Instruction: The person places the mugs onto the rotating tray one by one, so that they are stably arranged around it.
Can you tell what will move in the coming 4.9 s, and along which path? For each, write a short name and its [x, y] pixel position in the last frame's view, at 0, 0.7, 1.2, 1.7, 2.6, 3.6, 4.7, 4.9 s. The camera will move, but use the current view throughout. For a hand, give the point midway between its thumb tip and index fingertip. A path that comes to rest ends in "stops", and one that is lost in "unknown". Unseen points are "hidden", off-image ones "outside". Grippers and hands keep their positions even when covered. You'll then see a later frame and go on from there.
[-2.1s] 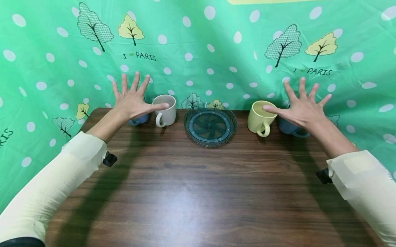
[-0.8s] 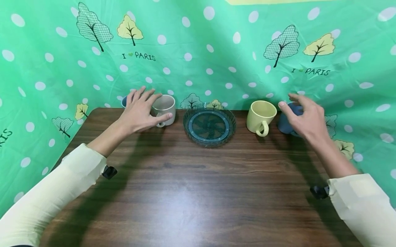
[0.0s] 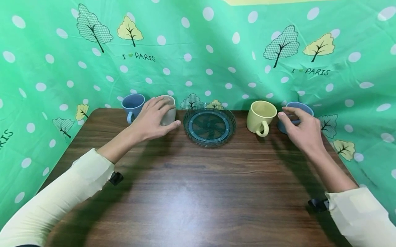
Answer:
yellow mug: [261, 117] [261, 117] [261, 117] [261, 117] [261, 117] [261, 117] [253, 110] [250, 109]
left hand: [182, 114] [190, 123] [192, 128] [193, 133] [193, 136] [192, 135] [191, 134] unknown
right hand: [289, 109] [284, 120] [279, 124] [276, 124] [267, 128] [269, 130] [262, 124] [260, 124]

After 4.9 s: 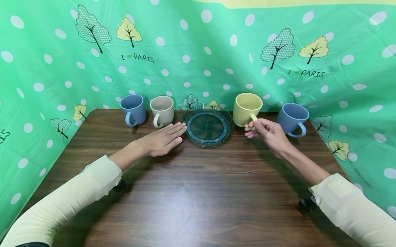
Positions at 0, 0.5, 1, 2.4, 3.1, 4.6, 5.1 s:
yellow mug: [247, 110] [240, 111] [231, 112] [211, 121] [206, 122] [204, 122] [198, 122]
right hand: [257, 124] [252, 127] [246, 128] [227, 135] [222, 137] [220, 136] [214, 138]

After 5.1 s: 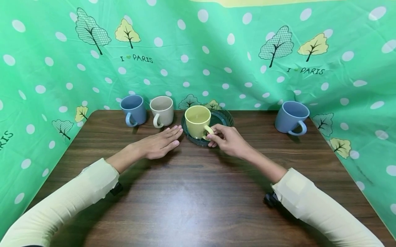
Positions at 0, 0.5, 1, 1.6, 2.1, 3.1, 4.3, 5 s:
right hand: [213, 137] [212, 138] [211, 138] [217, 136] [235, 134] [255, 130] [281, 129] [293, 129]

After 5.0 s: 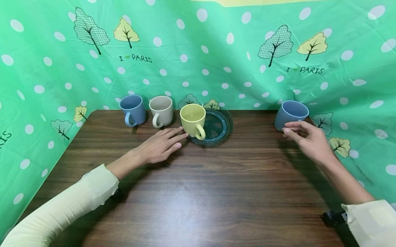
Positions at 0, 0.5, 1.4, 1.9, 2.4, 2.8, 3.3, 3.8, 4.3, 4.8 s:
blue mug: [291, 116] [291, 116] [291, 116] [291, 116] [291, 118] [290, 117] [290, 117] [285, 113] [274, 112] [263, 112]
right hand: [292, 128] [300, 128] [312, 127] [308, 126] [304, 127] [304, 127] [306, 127] [304, 124] [293, 123] [283, 122]

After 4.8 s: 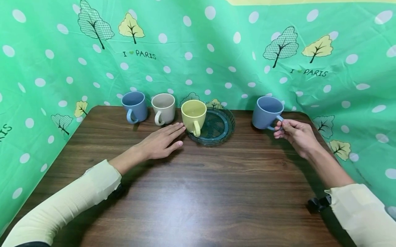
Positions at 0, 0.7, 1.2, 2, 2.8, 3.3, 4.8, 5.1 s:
blue mug: [267, 113] [259, 111] [254, 111] [246, 110] [230, 116] [223, 118] [219, 119] [218, 121]
right hand: [287, 123] [279, 121] [274, 121] [267, 121] [251, 125] [245, 126] [241, 120] [240, 118]

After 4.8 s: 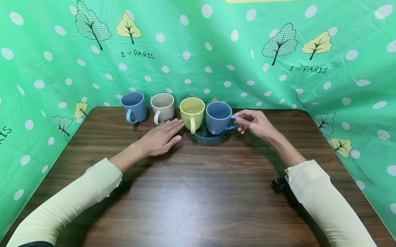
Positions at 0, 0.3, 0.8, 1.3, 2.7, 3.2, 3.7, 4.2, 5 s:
blue mug: [218, 118] [217, 120] [215, 124] [213, 124] [210, 124] stops

